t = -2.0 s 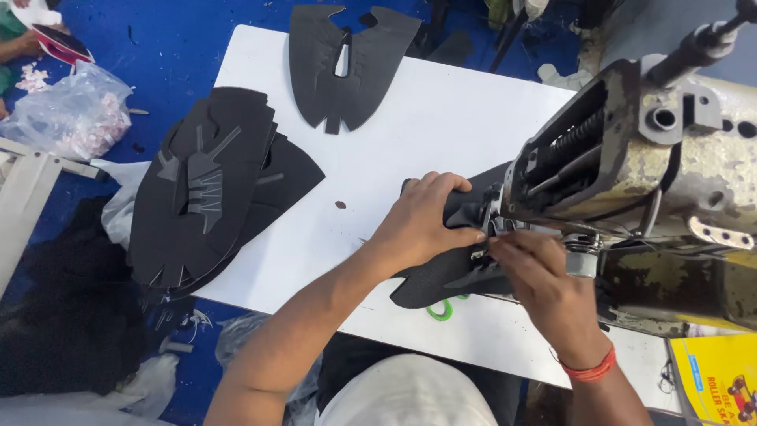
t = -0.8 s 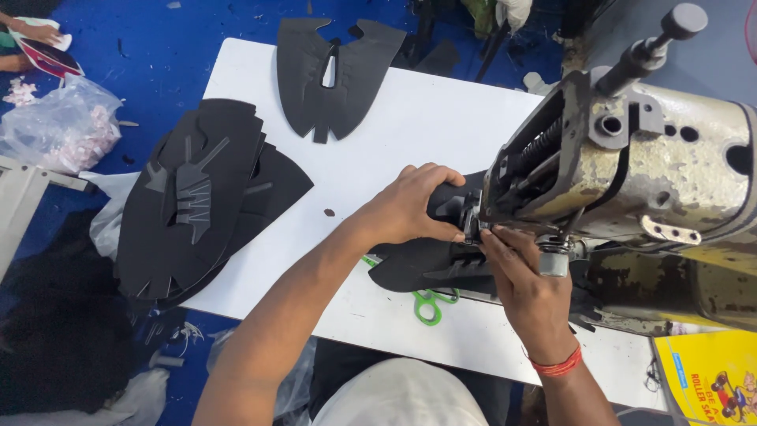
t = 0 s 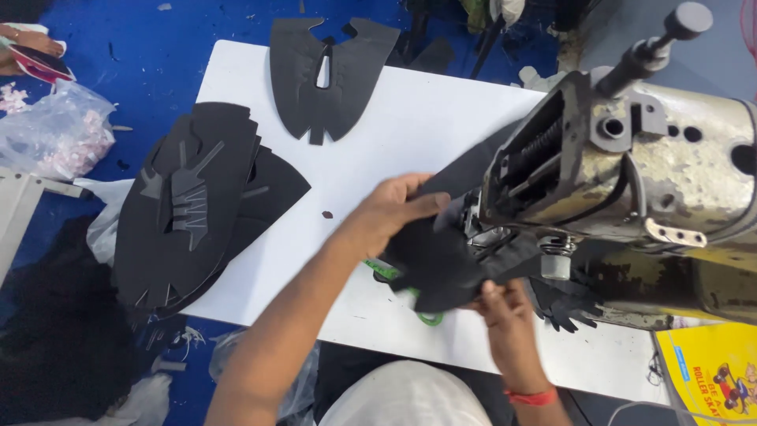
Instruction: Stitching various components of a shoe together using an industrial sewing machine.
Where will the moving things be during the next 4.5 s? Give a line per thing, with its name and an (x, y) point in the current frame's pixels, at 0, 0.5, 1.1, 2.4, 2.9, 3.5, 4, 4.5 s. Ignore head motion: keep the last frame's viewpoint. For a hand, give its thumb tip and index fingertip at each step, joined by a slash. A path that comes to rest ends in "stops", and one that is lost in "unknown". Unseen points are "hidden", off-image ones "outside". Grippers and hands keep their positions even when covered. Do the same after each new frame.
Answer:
black shoe upper with grey trim: (455, 243) (466, 239) (463, 238) (471, 234) (446, 223) (465, 216) (478, 225) (475, 231)
left hand: (445, 199)/(454, 186) (459, 226)/(446, 248) (446, 219)/(443, 241) (451, 222)/(453, 227) (471, 258)/(463, 259) (461, 237)/(460, 223) (454, 232)/(415, 159) (470, 244)/(471, 195)
right hand: (492, 285)/(493, 287) (528, 275)/(517, 242) (513, 262)/(477, 231) (530, 347)/(522, 290) (546, 243)/(549, 228) (531, 259)/(536, 246) (528, 284)/(532, 257) (508, 291)/(521, 261)

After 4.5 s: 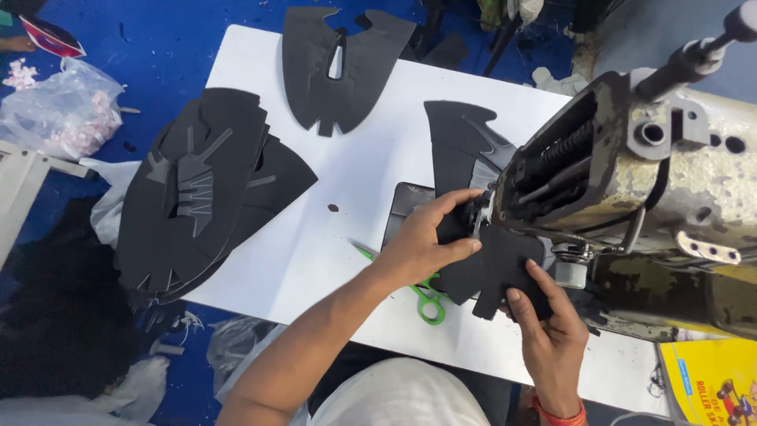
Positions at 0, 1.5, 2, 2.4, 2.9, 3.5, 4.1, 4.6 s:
black shoe upper with grey trim: (483, 231) (418, 180) stops
black shoe upper with grey trim: (187, 192) (187, 192) (187, 192) (187, 192) (187, 192) (180, 186) (60, 180) (457, 324)
grey pronged overlay piece: hidden hidden hidden hidden (483, 316) (463, 317) (411, 365) (419, 369)
left hand: (479, 246)/(482, 194) (409, 319)/(411, 310) (415, 325)/(416, 318) (410, 329)/(410, 320) (383, 321)/(386, 314) (155, 204)/(94, 213) (0, 217)/outside (374, 379)/(349, 349)
right hand: (514, 294)/(529, 265) (541, 291)/(538, 283) (512, 270)/(530, 261) (521, 265)/(526, 262) (505, 315)/(507, 313) (473, 316)/(495, 295) (443, 348)/(442, 334) (478, 364)/(475, 340)

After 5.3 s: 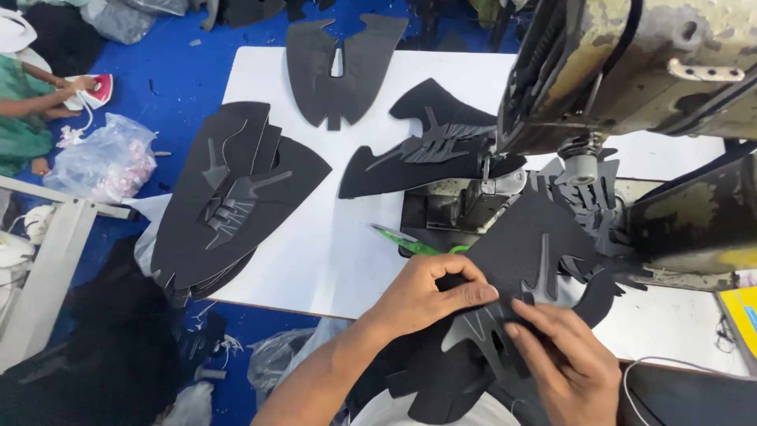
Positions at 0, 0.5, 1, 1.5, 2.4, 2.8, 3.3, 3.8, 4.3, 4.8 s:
black shoe upper with grey trim: (503, 302) (498, 304) (498, 303) (496, 300) (496, 303) (494, 304) (492, 315) stops
grey pronged overlay piece: (480, 331) (471, 325) (472, 316) (471, 313) (470, 319) (468, 319) (463, 312) (466, 309) (467, 310) (468, 316)
left hand: (491, 296)/(484, 291) (468, 297)/(455, 300) (473, 297)/(448, 297) (473, 294)/(445, 296) (472, 296)/(445, 296) (471, 299)/(445, 298) (462, 291)/(442, 295) (467, 288)/(447, 290) (469, 289)/(449, 292) (471, 294)/(450, 295)
right hand: (513, 335)/(519, 305) (578, 303)/(567, 285) (542, 292)/(528, 271) (536, 294)/(525, 273) (536, 298)/(518, 279) (556, 298)/(550, 309) (546, 329)/(536, 315) (548, 324)/(536, 316) (544, 323)/(537, 315) (531, 321)/(527, 280)

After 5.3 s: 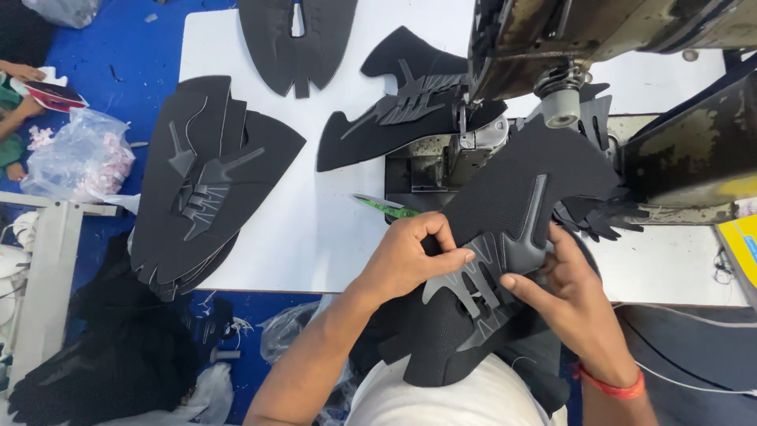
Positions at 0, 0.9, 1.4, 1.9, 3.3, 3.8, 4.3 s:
black shoe upper with grey trim: (497, 263) (495, 259) (496, 258) (495, 259) (495, 262) (488, 252) (466, 231)
grey pronged overlay piece: (467, 279) (467, 279) (466, 280) (461, 280) (463, 287) (457, 282) (440, 248)
left hand: (470, 257)/(444, 260) (470, 261)/(444, 261) (471, 260)/(443, 262) (471, 260)/(461, 219) (478, 261)/(474, 218) (473, 255)/(472, 213) (456, 215)/(449, 193)
right hand: (509, 279)/(530, 219) (524, 267)/(531, 216) (503, 276)/(529, 215) (500, 277)/(530, 217) (520, 284)/(523, 258) (502, 284)/(496, 255) (478, 260)/(487, 224)

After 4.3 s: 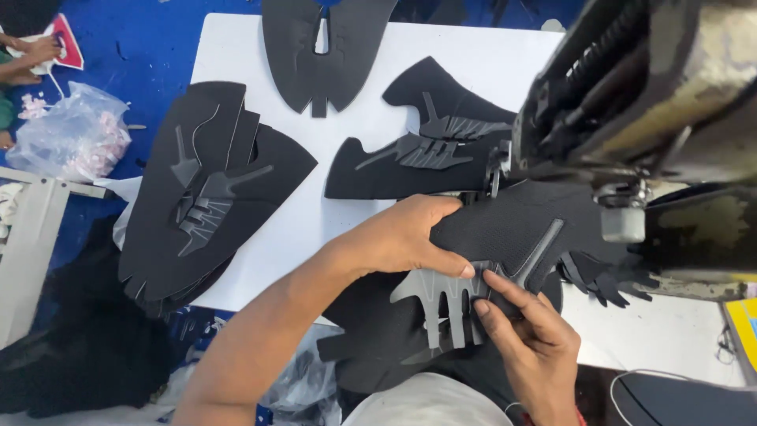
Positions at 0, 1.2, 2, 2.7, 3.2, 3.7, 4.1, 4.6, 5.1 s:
black shoe upper with grey trim: (473, 284) (455, 221) (457, 217) (458, 222) (454, 224) (455, 224) stops
grey pronged overlay piece: (444, 298) (451, 206) (460, 221) (464, 208) stops
left hand: (467, 273)/(460, 243) (470, 182)/(481, 157) (469, 206)/(464, 131) (466, 203)/(460, 134) (463, 202)/(459, 137) (468, 202)/(461, 138) (488, 204)/(460, 142) (489, 215)/(466, 142) (489, 215)/(468, 144)
right hand: (480, 312)/(493, 276) (499, 216)/(495, 196) (501, 202)/(496, 177) (499, 224)/(497, 197) (500, 212)/(496, 196) (496, 213)/(498, 205) (499, 220)/(492, 204) (514, 220)/(519, 200) (511, 222)/(516, 199)

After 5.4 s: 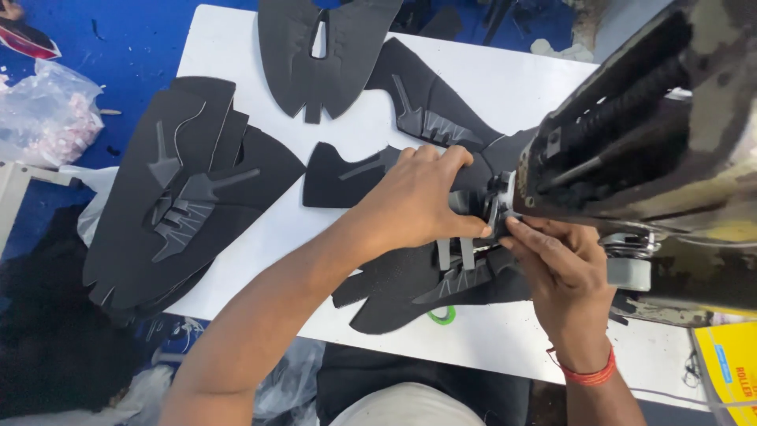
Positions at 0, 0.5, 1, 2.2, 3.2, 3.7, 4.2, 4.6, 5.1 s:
black shoe upper with grey trim: (416, 136) (416, 136) (416, 136) (416, 136) (416, 136) (416, 136) (357, 252) (365, 263) (361, 264)
black shoe upper with grey trim: (450, 251) (452, 241) (458, 234) (464, 230) (472, 226) (475, 232) stops
grey pronged overlay piece: (459, 239) (462, 226) (452, 228) (483, 245) (487, 242) (498, 255) stops
green-handled scissors: (440, 309) (440, 309) (440, 309) (440, 309) (440, 309) (440, 309) (416, 298) (435, 323) (429, 279)
left hand: (484, 238)/(463, 165) (481, 234)/(466, 151) (455, 202)/(465, 178) (471, 237)/(475, 234) (479, 230)/(484, 229) (404, 233)/(391, 221) (395, 213)/(391, 140) (391, 235)/(389, 156) (391, 238)/(385, 149)
right hand: (505, 245)/(510, 219) (508, 234)/(513, 211) (459, 322)/(448, 307) (541, 250)/(506, 210) (533, 244)/(510, 205) (436, 418)/(435, 408) (438, 322)/(450, 300) (462, 366)/(472, 361) (437, 320)/(437, 298)

